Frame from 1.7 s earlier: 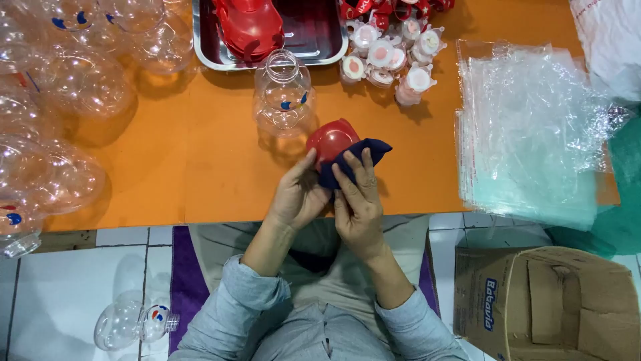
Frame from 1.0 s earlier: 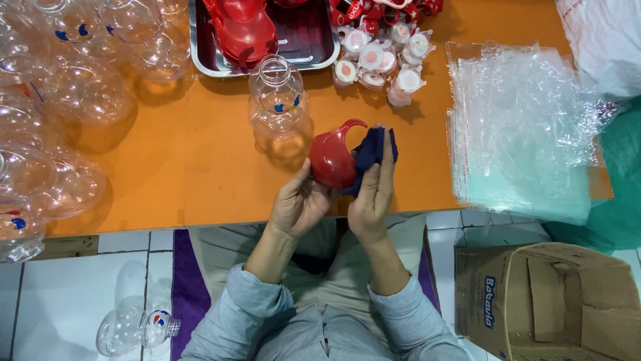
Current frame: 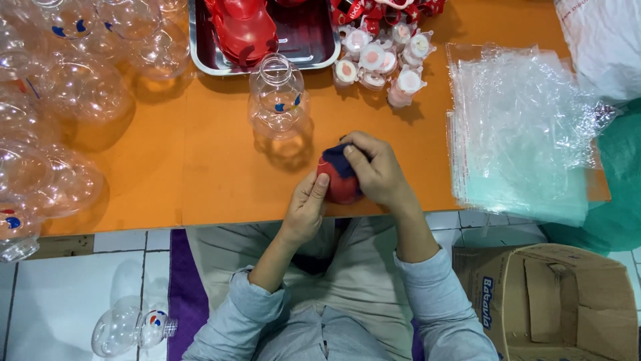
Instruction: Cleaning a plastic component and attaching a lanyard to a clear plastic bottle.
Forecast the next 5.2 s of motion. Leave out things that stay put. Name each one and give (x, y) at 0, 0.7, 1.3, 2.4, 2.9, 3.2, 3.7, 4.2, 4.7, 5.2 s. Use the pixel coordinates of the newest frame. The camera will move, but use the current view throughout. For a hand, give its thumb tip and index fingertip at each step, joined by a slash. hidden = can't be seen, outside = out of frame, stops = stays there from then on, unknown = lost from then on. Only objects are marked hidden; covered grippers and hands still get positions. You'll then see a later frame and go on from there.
red plastic clip-on shell: (340, 180) (343, 177) (329, 159) (340, 162) (335, 170) (332, 152) (336, 153) (335, 163) (333, 173) (338, 146)
navy blue cloth: (340, 159) (374, 150) (354, 161) (391, 155) (346, 138) (329, 166) (334, 158) (341, 145) (340, 136) (337, 171)
left hand: (323, 173)/(346, 164) (314, 169)/(336, 167) (303, 161)/(320, 149) (310, 162)/(329, 146) (302, 164)/(346, 167) (275, 166)/(328, 159) (273, 170)/(326, 166) (279, 166)/(347, 172) (280, 164)/(348, 164) (266, 150)/(336, 149)
right hand: (346, 146)/(334, 151) (382, 116)/(375, 143) (350, 174)/(354, 143) (400, 157)/(398, 141) (352, 144)/(338, 123) (313, 187)/(300, 162) (318, 176)/(308, 148) (337, 154)/(325, 129) (340, 136)/(325, 130) (309, 204)/(311, 170)

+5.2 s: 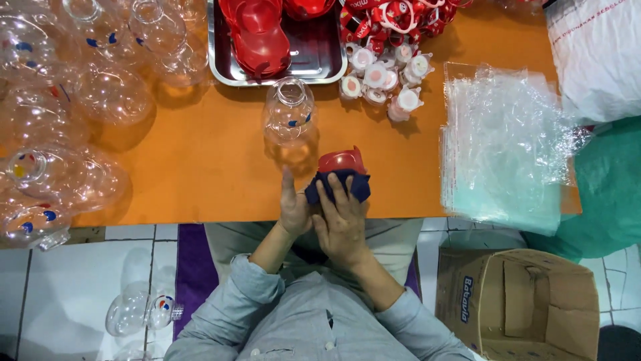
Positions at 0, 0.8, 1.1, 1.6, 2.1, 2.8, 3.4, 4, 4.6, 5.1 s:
red plastic clip-on shell: (342, 166) (335, 156) (332, 176) (340, 166) (334, 187) (350, 189) (339, 180) (330, 179) (324, 178) (324, 177)
navy blue cloth: (339, 187) (335, 177) (350, 146) (333, 186) (339, 152) (370, 177) (367, 175) (383, 165) (326, 181) (325, 177)
left hand: (278, 167)/(339, 169) (267, 163)/(336, 157) (271, 168)/(340, 163) (282, 165)/(336, 167) (348, 203)/(351, 193) (336, 183)/(341, 157) (359, 193)/(331, 149) (319, 171)/(334, 156) (313, 156)/(336, 157) (313, 162)/(328, 162)
right hand: (313, 214)/(316, 184) (309, 218)/(317, 175) (340, 179)/(351, 141) (302, 229)/(308, 186) (345, 160)/(329, 152) (377, 152)/(367, 170) (380, 147)/(363, 162) (403, 155)/(389, 155) (324, 190)/(314, 179) (321, 177)/(323, 162)

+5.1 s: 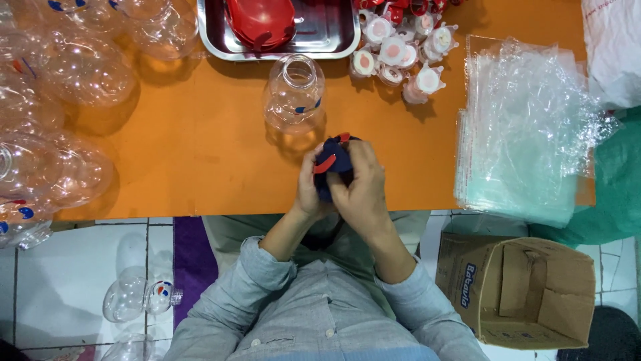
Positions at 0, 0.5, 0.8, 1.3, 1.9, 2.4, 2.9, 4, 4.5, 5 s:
navy blue cloth: (335, 165) (327, 172) (327, 160) (323, 176) (339, 167) (330, 191) (330, 195) (341, 156) (328, 191) (332, 166)
left hand: (320, 146)/(337, 146) (318, 144)/(361, 145) (312, 144)/(340, 143) (315, 145)/(357, 143) (306, 141)/(341, 141) (315, 152)/(357, 144) (313, 152)/(354, 143) (313, 147)/(341, 146) (304, 141)/(360, 138) (309, 145)/(340, 145)
right hand: (330, 165)/(333, 149) (328, 175)/(317, 165) (332, 152)/(328, 147) (313, 201)/(310, 185) (334, 172)/(339, 145) (321, 179)/(317, 172) (321, 182)/(320, 176) (339, 143)/(341, 142) (321, 184)/(316, 175) (332, 154)/(330, 146)

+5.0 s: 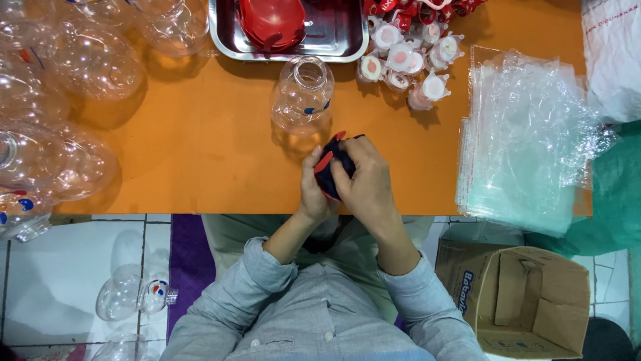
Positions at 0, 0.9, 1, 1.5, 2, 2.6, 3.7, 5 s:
red plastic clip-on shell: (330, 163) (338, 159) (339, 163) (331, 162) (332, 174) (344, 165) (351, 141) (354, 140)
navy blue cloth: (335, 167) (331, 182) (333, 187) (333, 172) (348, 154) (338, 192) (359, 156) (361, 162)
left hand: (313, 147)/(343, 148) (310, 152)/(362, 148) (311, 149)/(360, 149) (314, 141)/(351, 143) (316, 143)/(345, 145) (316, 146)/(359, 141) (331, 138)/(358, 141) (313, 159)/(346, 173)
right hand: (336, 156)/(334, 148) (322, 185)/(321, 175) (327, 190)/(325, 179) (323, 170)/(324, 159) (343, 152)/(342, 142) (316, 205)/(323, 173) (339, 185)/(348, 143) (331, 208)/(348, 155)

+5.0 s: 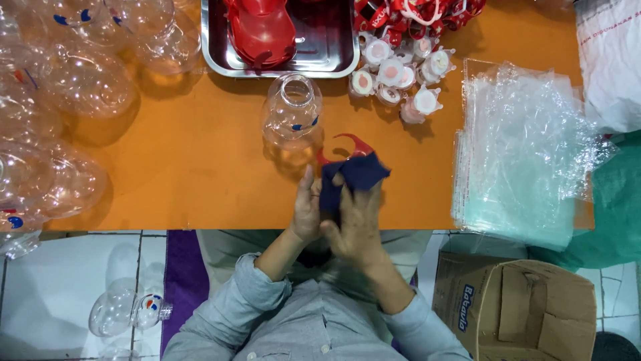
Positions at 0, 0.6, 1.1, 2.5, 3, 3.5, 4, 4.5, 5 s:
red plastic clip-on shell: (346, 156) (347, 160) (340, 164) (373, 204) (366, 211) (371, 206) (368, 200) (369, 198) (368, 191)
navy blue cloth: (351, 180) (348, 184) (363, 170) (400, 171) (378, 196) (399, 173) (414, 165) (405, 157) (409, 160)
left hand: (305, 176)/(338, 189) (305, 160)/(348, 171) (335, 186)/(350, 184) (374, 213)/(368, 210) (390, 238)/(380, 214) (386, 233)/(364, 219) (379, 215)/(365, 208) (345, 179)/(356, 201) (349, 194)/(360, 203)
right hand: (321, 227)/(337, 174) (312, 233)/(327, 180) (340, 213)/(354, 164) (406, 156)/(395, 159) (368, 195)/(363, 184) (392, 165)/(393, 163) (411, 152)/(416, 142) (407, 155)/(420, 141) (358, 207)/(398, 171)

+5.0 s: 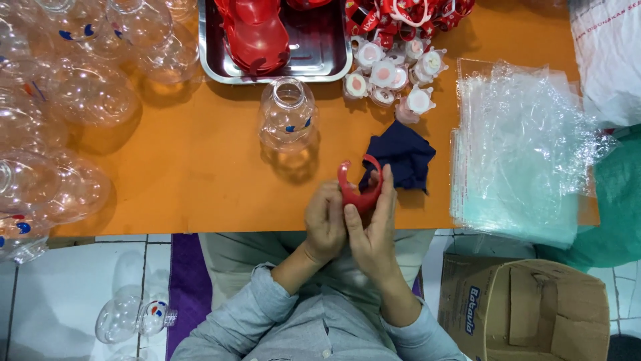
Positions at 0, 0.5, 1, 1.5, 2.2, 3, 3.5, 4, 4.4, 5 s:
red plastic clip-on shell: (360, 189) (366, 186) (360, 190) (366, 176) (355, 187) (342, 190) (334, 190) (332, 181) (335, 176) (322, 180)
clear plastic bottle with printed face: (286, 115) (286, 115) (286, 115) (301, 153) (309, 185) (305, 184) (309, 184) (304, 195) (301, 194) (292, 188)
left hand: (340, 192)/(351, 201) (357, 212)/(367, 214) (326, 140)/(247, 107) (321, 183)/(297, 132) (324, 213)/(330, 163) (328, 206)/(323, 161) (334, 218)/(321, 160) (332, 233)/(313, 161) (322, 237)/(312, 160) (318, 222)/(302, 160)
right hand: (350, 206)/(389, 168) (346, 197)/(378, 155) (332, 209)/(366, 159) (355, 197)/(371, 145) (349, 191)/(340, 157) (339, 183)/(341, 179) (342, 170)/(350, 181) (331, 189)/(345, 193) (327, 194)/(341, 195) (322, 187)/(339, 177)

